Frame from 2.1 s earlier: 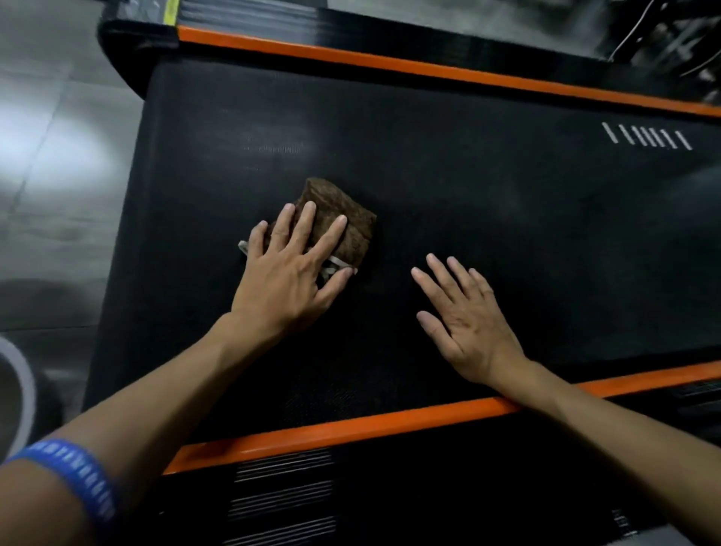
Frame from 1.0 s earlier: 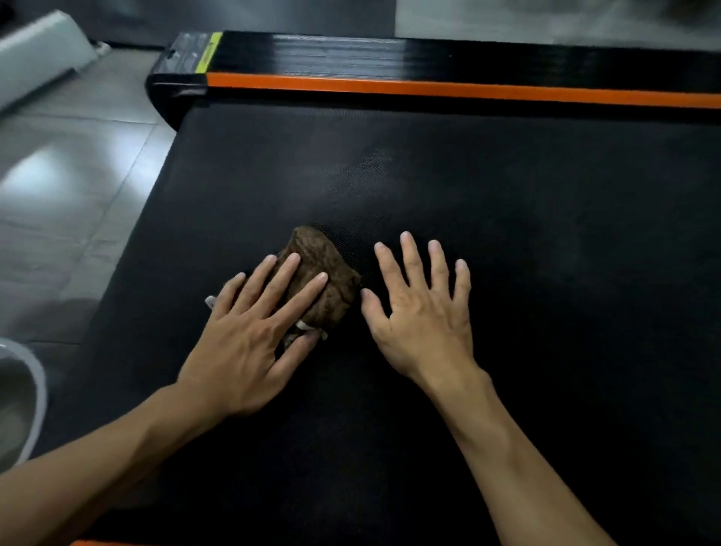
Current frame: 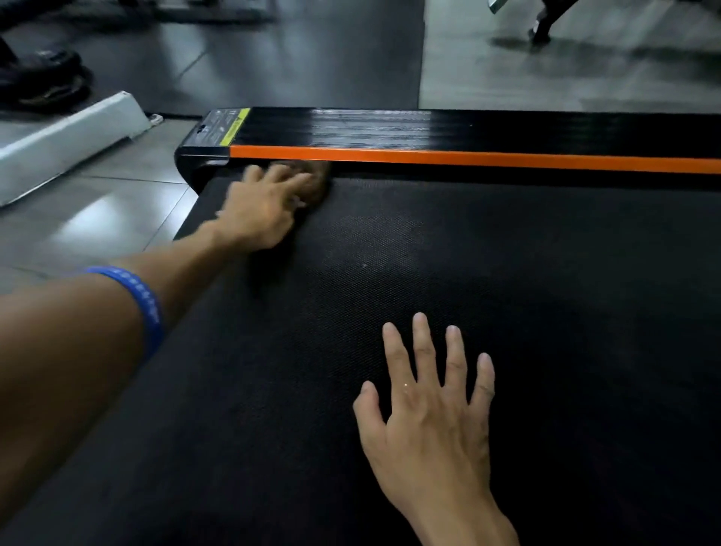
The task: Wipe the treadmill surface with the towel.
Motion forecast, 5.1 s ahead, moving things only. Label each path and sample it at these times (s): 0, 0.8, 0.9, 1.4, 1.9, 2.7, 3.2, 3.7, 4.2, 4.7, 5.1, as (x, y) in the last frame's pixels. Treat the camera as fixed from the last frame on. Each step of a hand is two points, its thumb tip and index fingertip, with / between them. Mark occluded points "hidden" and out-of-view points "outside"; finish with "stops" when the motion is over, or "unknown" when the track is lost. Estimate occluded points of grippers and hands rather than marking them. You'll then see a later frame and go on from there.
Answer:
brown towel with white trim: (293, 186) (291, 180) (365, 201) (255, 187) (266, 203) (254, 275) (262, 291) (279, 236) (265, 295) (236, 305) (232, 309)
left hand: (289, 201)/(298, 174) (316, 198)/(323, 181) (371, 217)/(383, 197) (277, 211)/(281, 194) (277, 222)/(278, 202) (273, 297)/(273, 266) (299, 324)/(285, 279) (294, 260)/(298, 224) (263, 331)/(287, 296) (237, 327)/(251, 281) (234, 333)/(250, 297)
right hand: (369, 388)/(397, 335) (362, 377)/(400, 331) (362, 377)/(400, 331) (359, 377)/(396, 327) (357, 378)/(396, 317) (361, 380)/(398, 318) (361, 383)/(397, 321) (310, 436)/(332, 375) (314, 426)/(334, 362) (292, 445)/(296, 371) (293, 440)/(296, 370)

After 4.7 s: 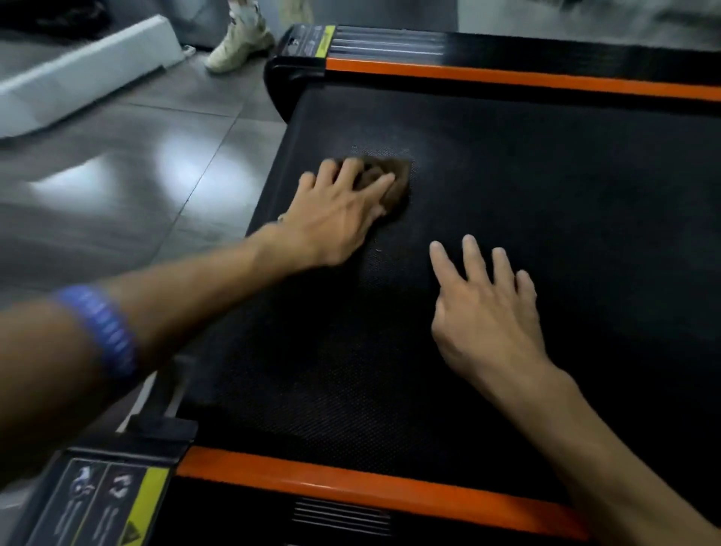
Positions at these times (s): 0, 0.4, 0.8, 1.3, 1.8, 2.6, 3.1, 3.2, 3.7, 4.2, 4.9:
brown towel with white trim: (372, 187) (373, 188) (332, 290) (360, 152) (310, 286) (339, 99) (310, 212) (314, 194) (319, 110) (290, 173) (283, 139)
left hand: (378, 203)/(383, 167) (383, 204)/(381, 182) (322, 332)/(350, 285) (368, 172)/(362, 153) (304, 326)/(328, 278) (352, 108)/(343, 103) (304, 245)/(316, 203) (311, 224)/(316, 185) (317, 133)/(321, 105) (287, 195)/(300, 160) (279, 172)/(283, 145)
right hand: (443, 291)/(439, 235) (443, 287)/(439, 235) (425, 299)/(416, 254) (421, 293)/(411, 253) (418, 295)/(411, 247) (378, 288)/(393, 267) (378, 287)/(393, 265) (375, 281)/(390, 258) (369, 280)/(360, 223) (281, 308)/(286, 254) (282, 312)/(280, 265)

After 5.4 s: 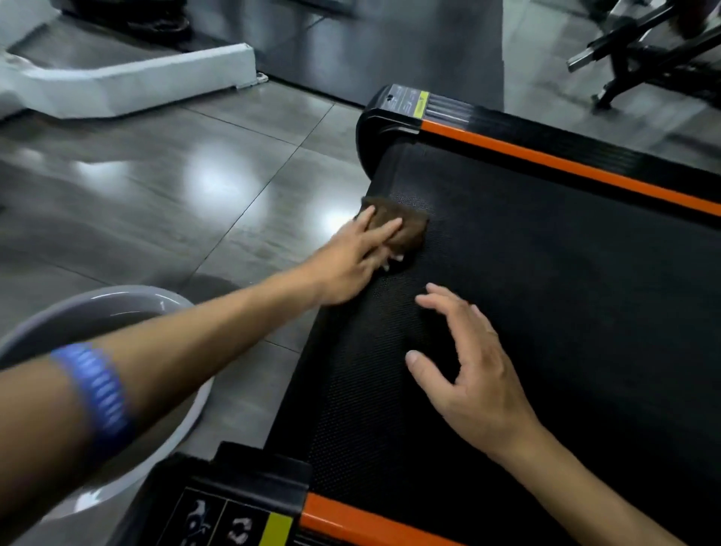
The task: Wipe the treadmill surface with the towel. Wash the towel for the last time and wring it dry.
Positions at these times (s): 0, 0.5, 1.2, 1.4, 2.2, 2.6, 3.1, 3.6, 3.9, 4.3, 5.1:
brown towel with white trim: (391, 229) (393, 249) (162, 394) (67, 396) (102, 398) (66, 396) (103, 401) (57, 390) (69, 383) (106, 392) (66, 387)
left hand: (380, 244)/(392, 217) (369, 285)/(393, 260) (159, 392)/(193, 359) (66, 389)/(95, 362) (94, 393)/(108, 359) (51, 380)/(66, 363) (73, 385)/(95, 366) (66, 360)/(88, 356) (68, 361)/(93, 371) (72, 395)/(96, 377) (71, 341)/(92, 340)
right hand: (411, 352)/(414, 301) (429, 332)/(435, 273) (424, 346)/(422, 294) (409, 350)/(408, 299) (102, 442)/(144, 375) (77, 412)/(83, 410) (132, 400)/(123, 364) (23, 357)/(37, 366) (42, 351)/(75, 345) (127, 398)/(133, 378) (29, 345)/(61, 345)

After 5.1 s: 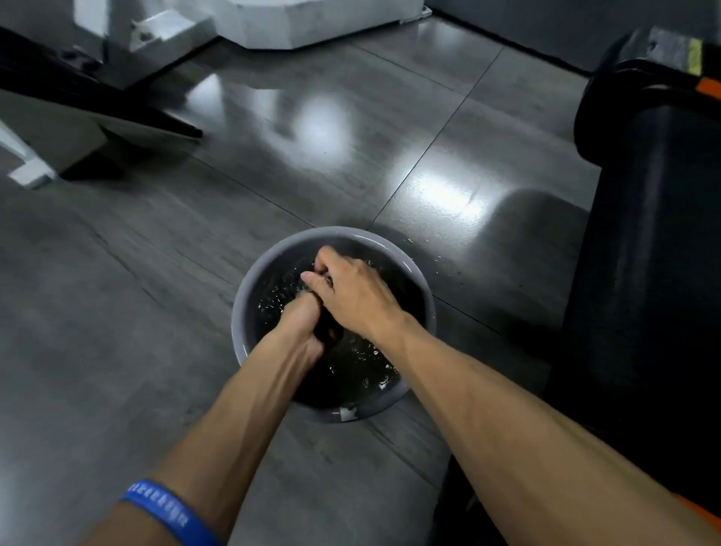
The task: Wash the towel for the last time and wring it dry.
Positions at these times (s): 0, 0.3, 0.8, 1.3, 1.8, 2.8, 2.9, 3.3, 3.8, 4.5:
brown towel with white trim: (324, 315) (341, 312) (329, 320) (330, 302) (336, 325) (332, 274) (338, 265) (336, 245) (347, 280) (316, 306)
left hand: (326, 274)/(343, 277) (325, 297)/(330, 306) (315, 285)/(340, 305) (307, 287)/(317, 295) (321, 335)/(323, 309) (345, 295)/(333, 249) (357, 297)/(347, 254) (348, 273)/(349, 251) (343, 266)/(354, 237) (314, 319)/(316, 310)
right hand: (304, 273)/(321, 277) (335, 288)/(349, 289) (339, 305)/(333, 314) (327, 286)/(332, 285) (361, 324)/(355, 309) (349, 286)/(341, 259) (359, 274)/(350, 250) (370, 243)/(353, 232) (326, 285)/(316, 285) (329, 309)/(321, 293)

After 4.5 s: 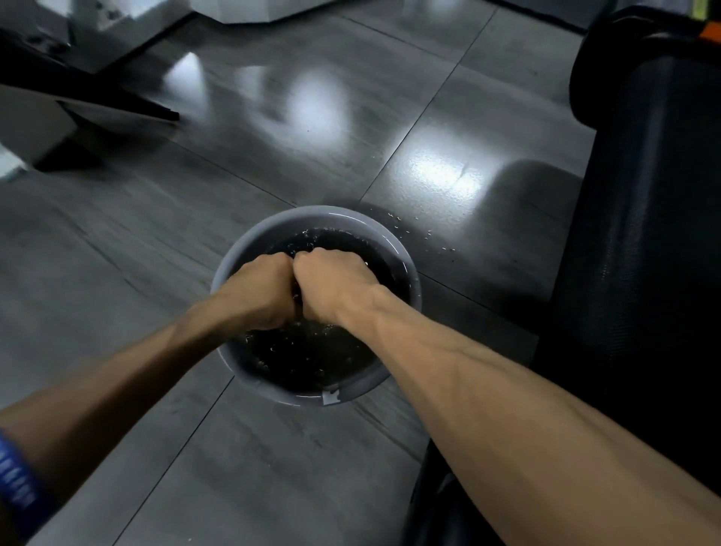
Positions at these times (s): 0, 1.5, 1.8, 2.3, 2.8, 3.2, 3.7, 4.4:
brown towel with white trim: (296, 288) outside outside outside outside outside outside outside
left hand: (295, 302)/(297, 292) outside outside outside outside outside outside outside
right hand: (310, 290)/(301, 274) outside unknown

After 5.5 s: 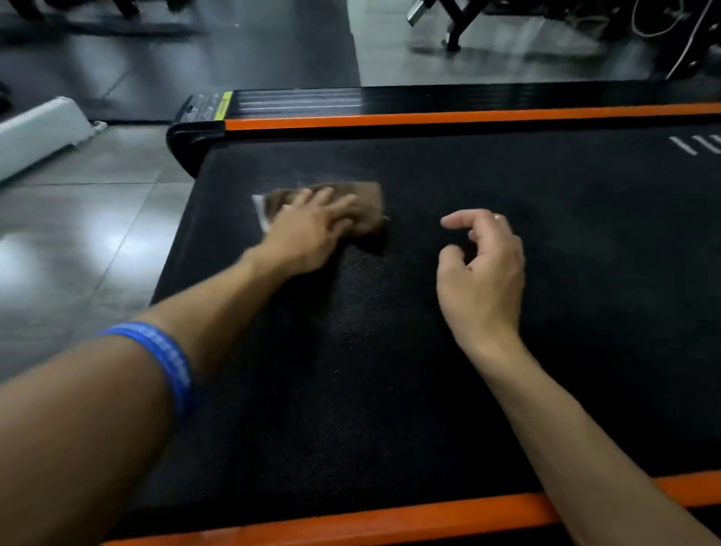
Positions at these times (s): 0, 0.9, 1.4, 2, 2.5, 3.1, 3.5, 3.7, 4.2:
brown towel with white trim: (323, 212) (164, 401) (122, 389) (178, 241) (212, 167) (138, 320) outside outside outside
left hand: (341, 220)/(340, 202) (148, 442)/(192, 377) (119, 380)/(139, 328) (192, 221)/(191, 205) (204, 161)/(211, 154) (143, 296)/(161, 270) outside outside outside
right hand: (451, 252)/(439, 224) (347, 313)/(332, 300) (171, 376)/(156, 335) (186, 342)/(189, 314) (189, 349)/(190, 325) (186, 349)/(192, 327) (190, 349)/(199, 327) (189, 365)/(191, 342) (97, 479)/(90, 451)

